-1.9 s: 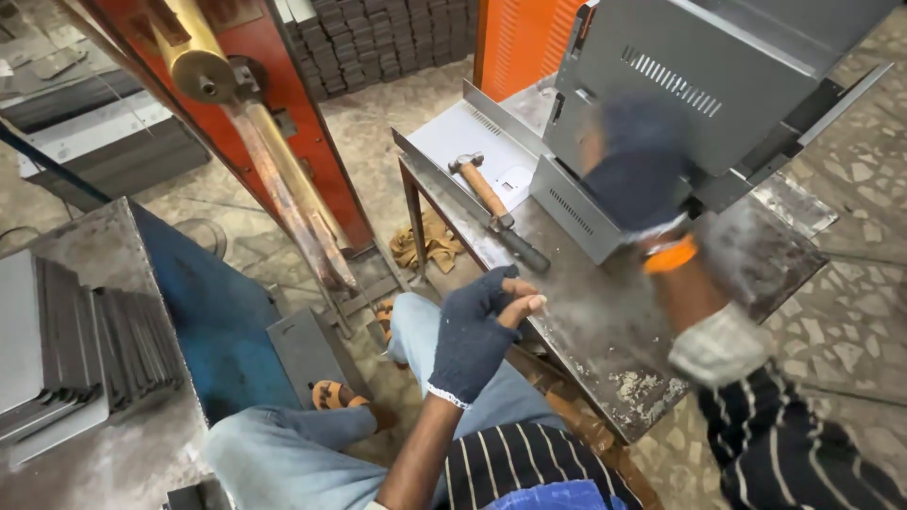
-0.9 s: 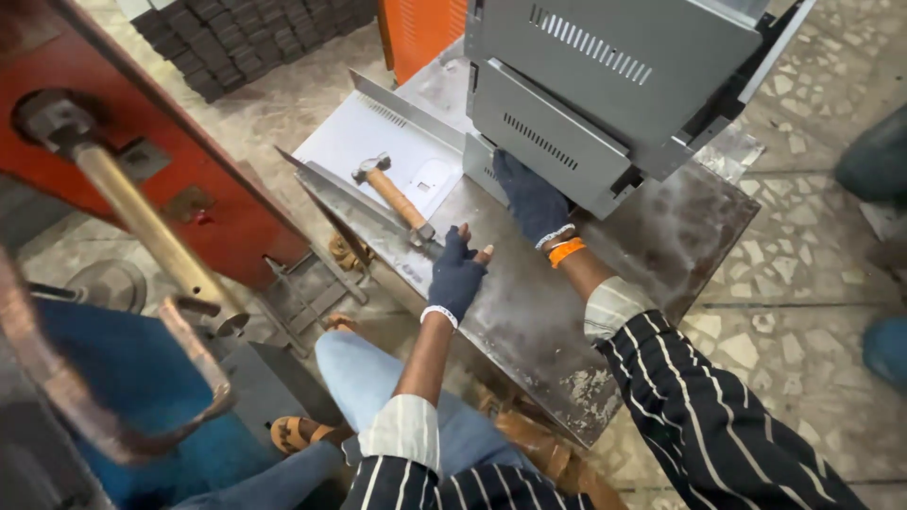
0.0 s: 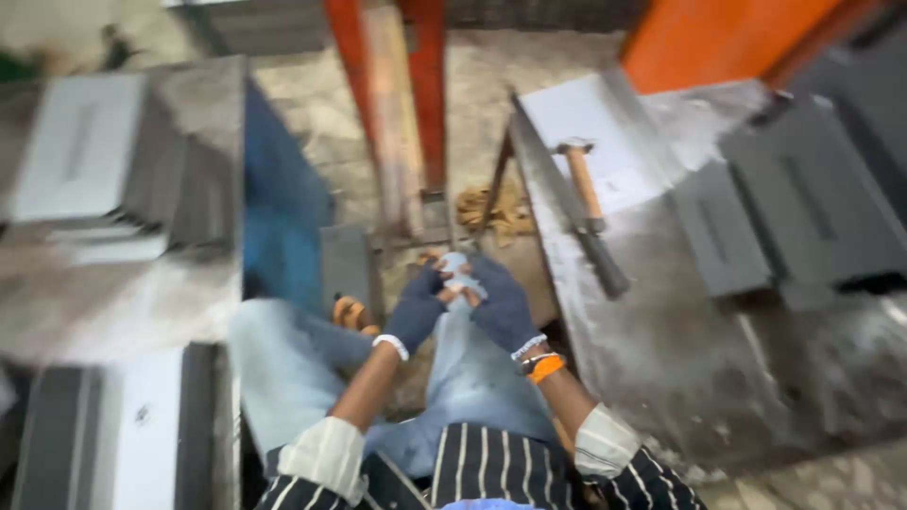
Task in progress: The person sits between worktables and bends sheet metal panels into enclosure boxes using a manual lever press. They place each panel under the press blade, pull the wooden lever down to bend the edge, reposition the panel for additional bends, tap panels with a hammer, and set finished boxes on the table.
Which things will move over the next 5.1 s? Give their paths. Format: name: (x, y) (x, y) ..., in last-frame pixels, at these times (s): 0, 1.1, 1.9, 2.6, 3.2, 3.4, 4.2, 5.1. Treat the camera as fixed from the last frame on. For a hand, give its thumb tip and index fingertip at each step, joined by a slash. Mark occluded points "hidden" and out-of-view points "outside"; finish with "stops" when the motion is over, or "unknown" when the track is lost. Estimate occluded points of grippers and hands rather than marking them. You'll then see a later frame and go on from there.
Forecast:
large grey bent sheet metal enclosure body: (125, 429) outside outside (525, 182) (385, 192) (377, 194) (378, 189) (384, 185)
small grey vented end panel: (81, 144) (81, 144) (81, 144) (81, 144) (81, 144) (81, 144) outside (171, 309)
left hand: (457, 290)/(445, 265) (138, 469)/(99, 478) outside (460, 303)/(456, 291) (341, 297)/(352, 298) (182, 274)/(216, 278) outside (205, 307)/(242, 292)
right hand: (473, 289)/(472, 256) (177, 481)/(65, 484) (117, 478)/(163, 346) (498, 291)/(471, 280) (386, 292)/(387, 273) (378, 289)/(378, 269) (379, 278)/(377, 272) (384, 283)/(385, 269)

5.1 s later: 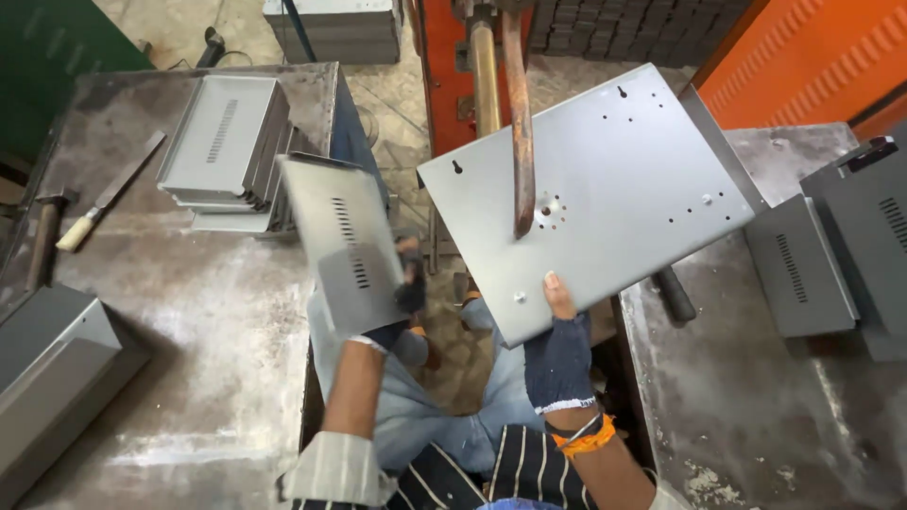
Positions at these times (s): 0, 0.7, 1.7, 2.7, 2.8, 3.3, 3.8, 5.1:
large grey bent sheet metal enclosure body: (584, 198) (576, 201) (575, 203) (581, 155) (585, 156) (587, 141) (579, 136) (568, 183)
small grey vented end panel: (344, 244) (440, 278) (453, 275) (470, 207) (474, 207) (474, 188) (472, 174) (551, 280)
left hand: (371, 252)/(404, 250) (450, 290)/(481, 276) (434, 273)/(468, 285) (516, 290)/(453, 214) (520, 291)/(456, 213) (514, 277)/(457, 193) (516, 269)/(456, 186) (459, 238)/(462, 199)
right hand: (555, 287)/(550, 274) (543, 305)/(544, 291) (555, 309)/(548, 293) (554, 226)/(543, 219) (557, 225)/(540, 221) (557, 218)/(542, 216) (554, 212)/(545, 209) (643, 231)/(629, 211)

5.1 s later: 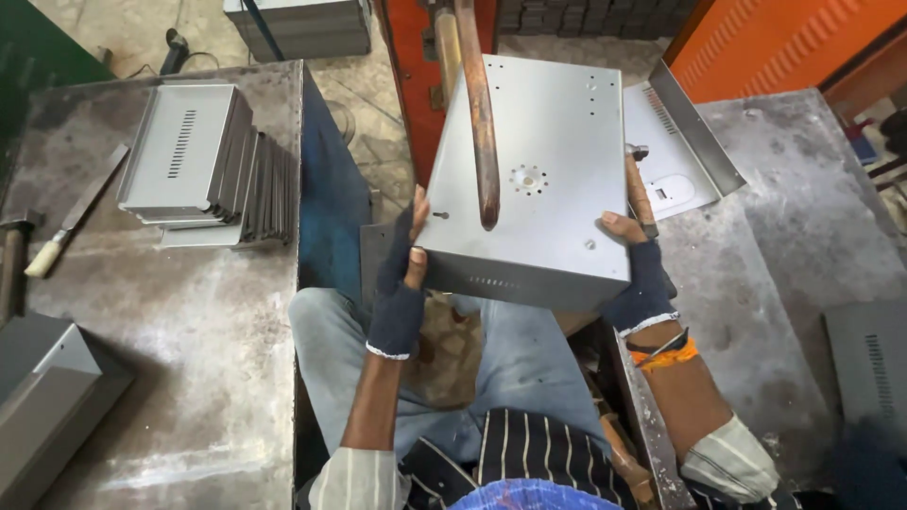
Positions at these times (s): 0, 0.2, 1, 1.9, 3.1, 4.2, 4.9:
large grey bent sheet metal enclosure body: (529, 173) (536, 153) (545, 134) (538, 139) (554, 126) (479, 135) (457, 140)
small grey vented end panel: (513, 283) (520, 268) (524, 253) (526, 258) (566, 242) (487, 254) (438, 254)
left hand: (420, 243)/(421, 200) (432, 231)/(448, 205) (431, 221)/(446, 198) (436, 233)/(444, 215) (483, 247)/(462, 207) (402, 254)/(393, 225) (377, 250)/(373, 241)
right hand: (609, 215)/(594, 194) (622, 200)/(596, 185) (624, 201)/(604, 192) (622, 200)/(598, 189) (644, 156)/(608, 156) (574, 184)/(559, 182) (547, 190)/(532, 187)

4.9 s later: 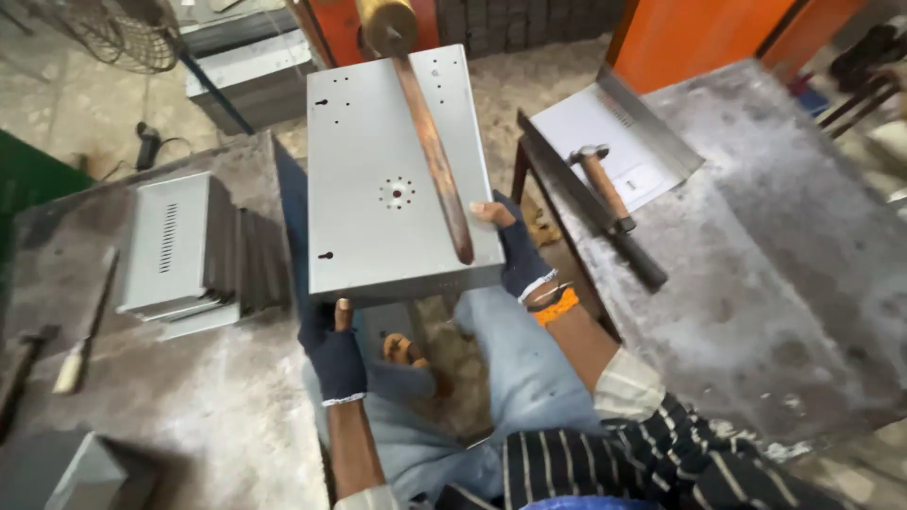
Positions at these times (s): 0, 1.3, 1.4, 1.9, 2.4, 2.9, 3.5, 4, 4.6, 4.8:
large grey bent sheet metal enclosure body: (400, 177) (454, 235) (449, 239) (452, 230) (450, 233) (458, 242) (460, 251) (466, 237) (399, 189) (407, 195)
small grey vented end panel: (408, 289) (430, 334) (423, 340) (439, 340) (442, 347) (447, 351) (444, 359) (443, 332) (375, 292) (384, 297)
ball-peen hammer with wooden handle: (602, 187) (576, 172) (579, 168) (539, 344) (524, 393) (528, 375) (539, 365) (573, 393) (564, 373) (546, 402)
left hand: (347, 299)/(342, 292) (424, 316)/(380, 290) (419, 318)/(382, 297) (431, 326)/(399, 308) (436, 330)/(400, 317) (437, 332)/(399, 319) (430, 333)/(397, 317) (375, 326)/(406, 319) (318, 312)/(353, 258) (325, 308)/(357, 257)
right hand: (497, 204)/(484, 204) (573, 193)/(584, 192) (573, 177)/(590, 181) (532, 360)/(543, 290) (506, 373)/(513, 318) (541, 325)/(513, 322) (540, 306)/(508, 291) (563, 319)/(544, 309) (542, 374)/(530, 318) (522, 406)/(506, 375)

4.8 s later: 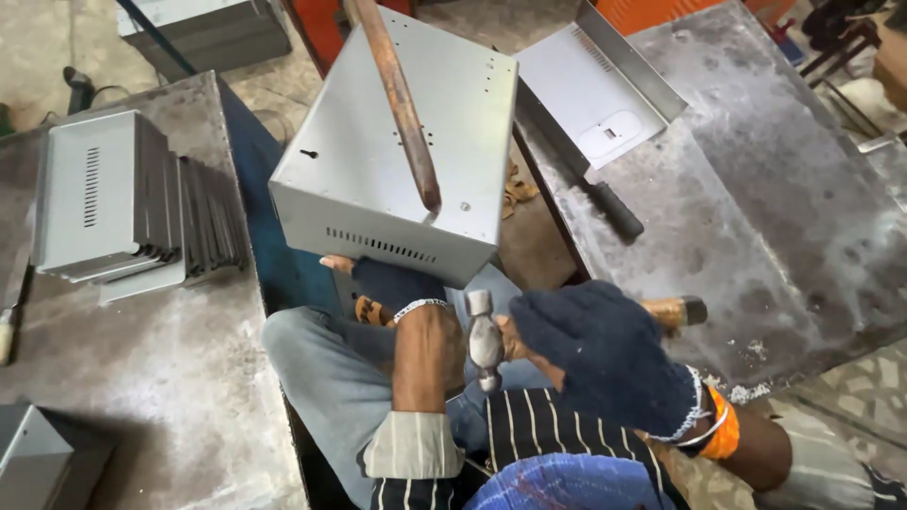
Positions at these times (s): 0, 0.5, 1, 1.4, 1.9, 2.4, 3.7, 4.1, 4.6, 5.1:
large grey bent sheet metal enclosure body: (404, 135) (406, 131) (410, 127) (448, 154) (456, 178) (477, 178) (533, 120) (537, 120) (541, 130) (517, 109)
small grey vented end panel: (380, 244) (382, 241) (386, 238) (400, 235) (393, 239) (397, 225) (421, 211) (421, 214) (428, 226) (410, 203)
ball-peen hammer with wooden handle: (567, 329) (583, 266) (570, 287) (614, 176) hidden hidden hidden hidden hidden hidden
left hand: (318, 253)/(350, 202) (334, 261)/(351, 216) (343, 257)/(358, 213) (337, 247)/(374, 214) (334, 200)/(371, 215) (365, 195)/(357, 170) (441, 216)/(401, 162) (438, 218)/(399, 163) (443, 231)/(405, 181) (422, 202)/(386, 163)
right hand: (530, 344)/(516, 311) (557, 255)/(555, 195) (572, 267)/(557, 241) (603, 137)/(600, 155) (538, 99)/(542, 73) (424, 130)/(449, 141) (451, 124)/(485, 139) (449, 132)/(483, 141) (460, 151)/(484, 154) (433, 116)/(465, 126)

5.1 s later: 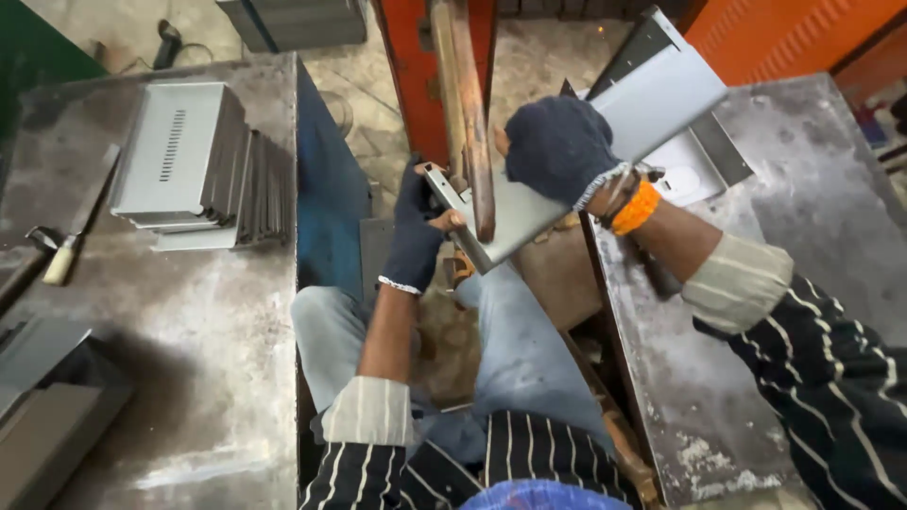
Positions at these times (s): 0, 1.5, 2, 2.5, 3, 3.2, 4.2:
large grey bent sheet metal enclosure body: (581, 149) (493, 314) (363, 212) (337, 178) (338, 180) (337, 183) (355, 162)
small grey vented end panel: (453, 215) (489, 297) (498, 252) (485, 217) (486, 216) (486, 216) (494, 198)
left hand: (465, 217)/(439, 171) (366, 270)/(374, 275) (451, 186)/(418, 204) (417, 156)/(395, 170) (422, 158)/(401, 175) (420, 158)/(399, 176) (435, 143)/(425, 137)
right hand: (497, 139)/(525, 154) (574, 259)/(561, 237) (500, 254)/(519, 182) (473, 235)/(497, 160) (473, 237)/(494, 173) (472, 241)/(490, 178) (498, 175)/(501, 142)

